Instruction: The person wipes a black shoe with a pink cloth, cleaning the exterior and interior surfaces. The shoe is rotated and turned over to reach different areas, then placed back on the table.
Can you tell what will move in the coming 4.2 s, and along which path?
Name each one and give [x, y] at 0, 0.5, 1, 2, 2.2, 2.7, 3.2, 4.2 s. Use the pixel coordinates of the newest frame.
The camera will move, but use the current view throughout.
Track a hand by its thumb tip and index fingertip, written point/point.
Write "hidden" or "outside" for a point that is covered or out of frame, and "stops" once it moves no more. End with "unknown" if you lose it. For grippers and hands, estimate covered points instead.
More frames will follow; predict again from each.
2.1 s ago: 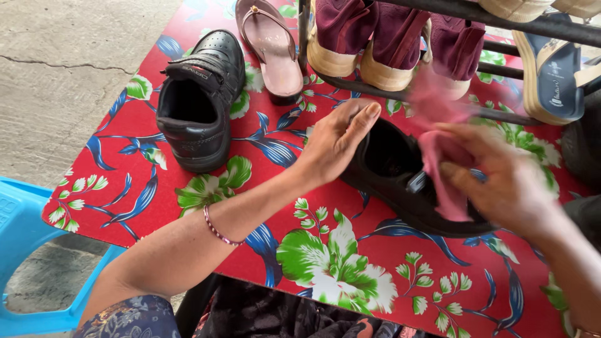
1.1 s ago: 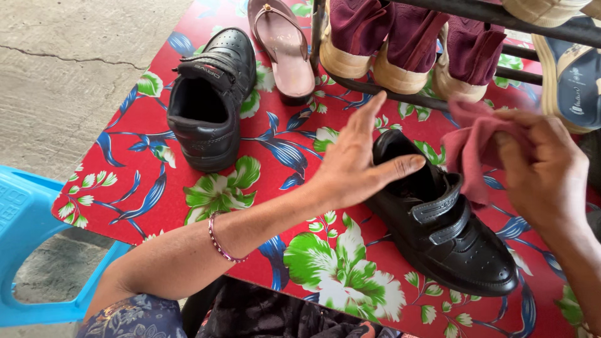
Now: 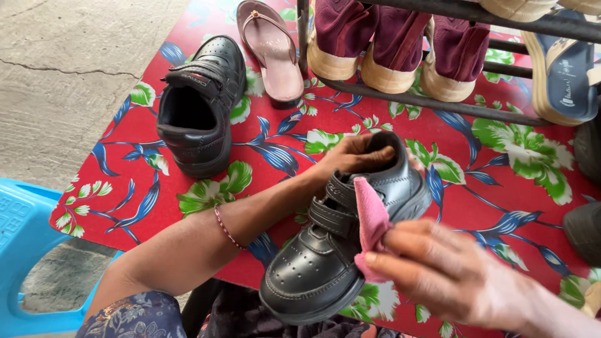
black velcro shoe: [340, 230] [340, 240] [352, 247] [371, 253] [383, 256] [407, 198] [421, 166] [434, 176]
pink cloth: [373, 227] [406, 165] [417, 195] [421, 155] [443, 178] [405, 213] [394, 202] [423, 209]
left hand: [391, 150]/[406, 152] [396, 152]/[407, 150] [397, 153]/[410, 149] [408, 174]/[402, 123] [418, 173]/[420, 116] [385, 125]/[386, 124] [398, 150]/[389, 122] [403, 145]/[382, 130]
right hand: [406, 264]/[385, 243] [425, 212]/[420, 194] [439, 253]/[431, 240] [454, 188]/[429, 143] [446, 188]/[434, 154] [444, 227]/[423, 207] [414, 227]/[407, 205] [429, 255]/[400, 232]

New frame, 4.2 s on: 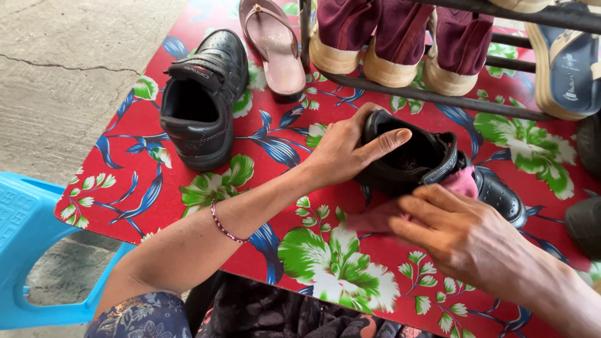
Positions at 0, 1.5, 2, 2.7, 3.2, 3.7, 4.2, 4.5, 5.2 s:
black velcro shoe: [434, 169] [426, 163] [378, 198] [361, 221] [348, 221] [364, 227] [388, 223] [397, 200] [403, 191]
pink cloth: [423, 202] [497, 164] [414, 246] [435, 164] [426, 178] [435, 165] [433, 161] [451, 141] [459, 142]
left hand: [403, 137]/[383, 124] [388, 118]/[377, 100] [382, 112]/[385, 122] [382, 126]/[407, 137] [385, 129]/[414, 146] [400, 138]/[426, 145] [407, 132]/[422, 131] [408, 109]/[411, 115] [424, 111]/[429, 101]
right hand: [427, 247]/[399, 224] [521, 177]/[488, 159] [450, 227]/[422, 221] [444, 169]/[434, 153] [441, 188]/[425, 170] [436, 181]/[430, 153] [444, 175]/[436, 142] [453, 159]/[445, 123] [455, 159]/[445, 116]

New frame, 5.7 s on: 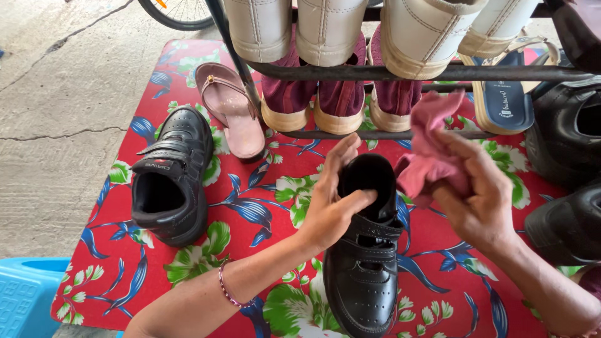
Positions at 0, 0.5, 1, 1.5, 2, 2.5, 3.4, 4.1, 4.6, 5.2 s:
black velcro shoe: [364, 246] [332, 238] [320, 223] [335, 221] [336, 253] [329, 251] [339, 242] [343, 247] [340, 252] [358, 285]
pink cloth: [430, 155] [400, 190] [331, 286] [322, 294] [396, 191] [358, 237] [346, 276] [399, 193] [393, 206] [398, 199]
left hand: [367, 193]/[355, 136] [347, 189]/[370, 168] [338, 179]/[360, 159] [344, 184]/[364, 160] [358, 207]/[385, 187] [363, 191]/[380, 178] [361, 199]/[381, 176] [354, 200]/[378, 178] [356, 205]/[381, 182] [385, 230]/[391, 172]
right hand: [436, 183]/[434, 138] [416, 206]/[402, 178] [380, 288]/[360, 282] [372, 295]/[346, 297] [418, 212]/[401, 186] [382, 262]/[368, 261] [372, 306]/[346, 312] [410, 210]/[396, 193] [412, 223]/[398, 203] [418, 216]/[400, 198]

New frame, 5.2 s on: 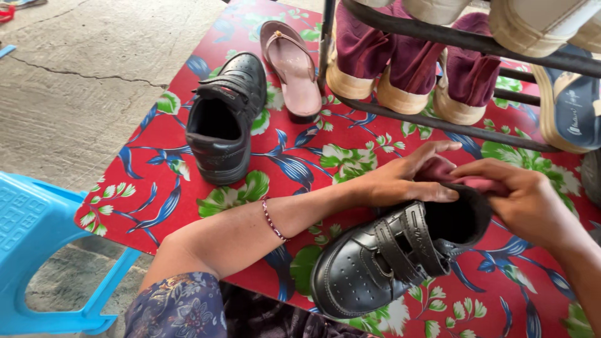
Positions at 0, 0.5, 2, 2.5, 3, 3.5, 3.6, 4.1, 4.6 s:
black velcro shoe: [399, 249] [390, 262] [423, 225] [403, 228] [406, 225] [410, 220] [405, 223] [403, 227] [405, 232]
pink cloth: [455, 176] [446, 194] [516, 231] [455, 190] [489, 199] [491, 216] [466, 215] [466, 194] [478, 180]
left hand: [446, 196]/[458, 147] [437, 198]/[453, 171] [422, 165]/[438, 149] [427, 181]/[446, 179] [429, 179]/[446, 169] [429, 174]/[453, 162] [427, 170]/[452, 163] [428, 175]/[444, 168] [440, 188]/[456, 163]
right hand: [474, 195]/[459, 175] [471, 244]/[443, 201] [511, 214]/[500, 204] [478, 211]/[455, 175] [494, 203]/[480, 179] [490, 227]/[464, 195] [480, 233]/[459, 200] [486, 212]/[463, 175] [480, 197]/[470, 163]

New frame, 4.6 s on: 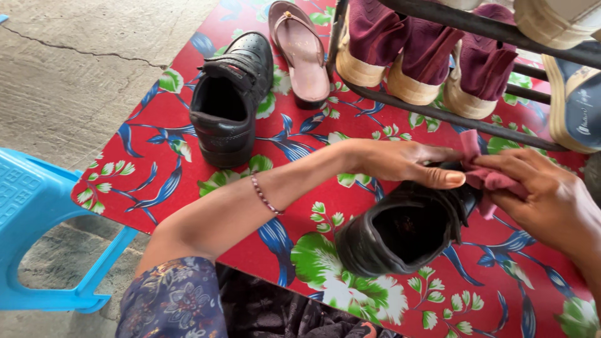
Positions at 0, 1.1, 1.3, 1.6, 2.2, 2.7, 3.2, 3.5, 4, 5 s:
black velcro shoe: [410, 223] [409, 192] [410, 192] [406, 193] [406, 184] [413, 178] [423, 178] [414, 168] [416, 160] [420, 158]
pink cloth: [486, 174] [512, 181] [482, 161] [478, 173] [448, 199] [504, 152] [430, 204] [440, 190] [430, 194] [417, 200]
left hand: [451, 180]/[464, 156] [400, 164]/[436, 147] [396, 163]/[435, 146] [400, 162]/[431, 135] [399, 146]/[441, 141] [398, 143]/[436, 136] [401, 149]/[442, 144] [406, 145]/[435, 131] [397, 145]/[427, 123] [402, 145]/[429, 121]
right hand: [487, 192]/[479, 156] [532, 194]/[511, 169] [487, 179]/[482, 144] [481, 194]/[480, 155] [439, 234]/[443, 195] [495, 171]/[505, 143] [406, 254]/[381, 238] [469, 195]/[453, 188] [450, 216]/[427, 211] [445, 230]/[417, 219]

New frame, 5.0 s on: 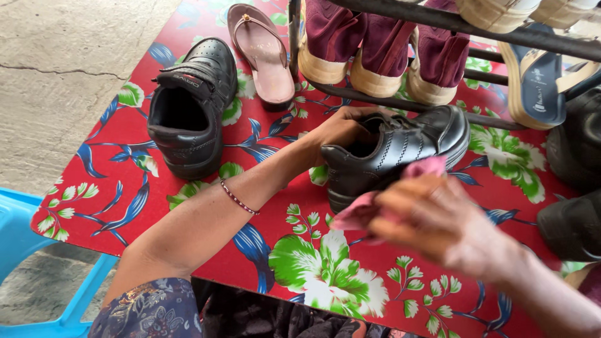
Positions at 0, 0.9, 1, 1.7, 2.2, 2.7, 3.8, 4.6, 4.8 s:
black velcro shoe: [393, 153] [409, 196] [415, 200] [416, 217] [411, 214] [413, 216] stops
pink cloth: [390, 195] [463, 155] [469, 143] [456, 155] [458, 157] stops
left hand: [374, 142]/[399, 116] [385, 172]/[429, 147] [390, 174]/[441, 151] [429, 199]/[444, 149] [430, 185]/[439, 143] [429, 193]/[436, 154] stops
right hand: [418, 222]/[390, 213] [469, 161]/[460, 149] [476, 148]/[465, 136] [468, 160]/[458, 144] [465, 165]/[448, 146] [458, 169]/[444, 153] stops

